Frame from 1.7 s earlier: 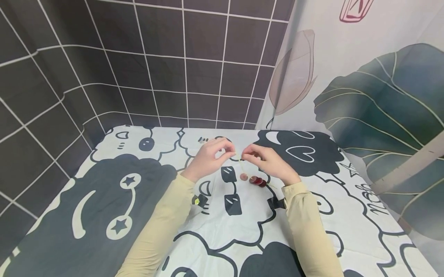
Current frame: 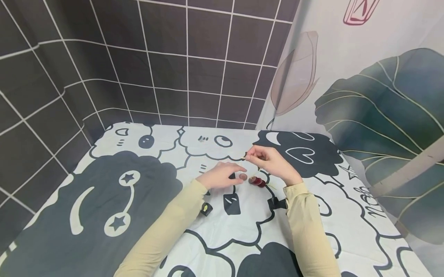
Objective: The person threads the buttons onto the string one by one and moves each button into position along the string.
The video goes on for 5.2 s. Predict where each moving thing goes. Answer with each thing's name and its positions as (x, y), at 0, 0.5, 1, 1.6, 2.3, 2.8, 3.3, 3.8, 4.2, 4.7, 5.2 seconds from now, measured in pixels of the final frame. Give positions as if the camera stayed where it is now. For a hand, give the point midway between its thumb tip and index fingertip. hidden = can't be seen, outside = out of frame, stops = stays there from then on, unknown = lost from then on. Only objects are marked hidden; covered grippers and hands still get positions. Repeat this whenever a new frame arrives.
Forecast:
light brown round button: (243, 176) hidden hidden hidden (242, 172) (243, 168) stops
left hand: (247, 177) (249, 185) (235, 189) (235, 185) (246, 175) (248, 170) (249, 171) (249, 170) (249, 170) (249, 168) (249, 166)
right hand: (250, 160) (250, 162) (252, 162) (252, 164) (252, 166) (256, 168) (252, 170) (253, 171) (252, 170) stops

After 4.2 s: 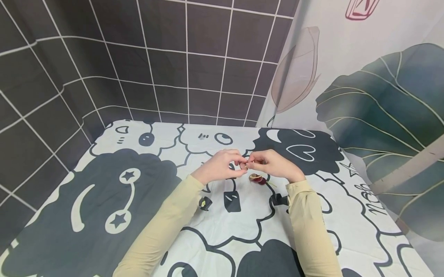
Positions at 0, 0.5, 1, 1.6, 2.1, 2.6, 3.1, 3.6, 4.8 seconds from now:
light brown round button: (243, 165) (243, 165) (245, 164) (246, 163) (248, 162) (246, 164) (247, 161) (251, 168) (252, 177)
thin pale yellow string: (248, 165) (248, 165) (247, 165) (247, 164) (247, 164) (246, 164) (243, 159) (240, 160) (235, 163)
left hand: (250, 168) (249, 166) (249, 164) (247, 166) (248, 165) (245, 165) (240, 161) (230, 153) (220, 151)
right hand: (252, 168) (251, 167) (250, 165) (249, 165) (253, 162) (252, 163) (254, 162) (257, 168) (259, 175)

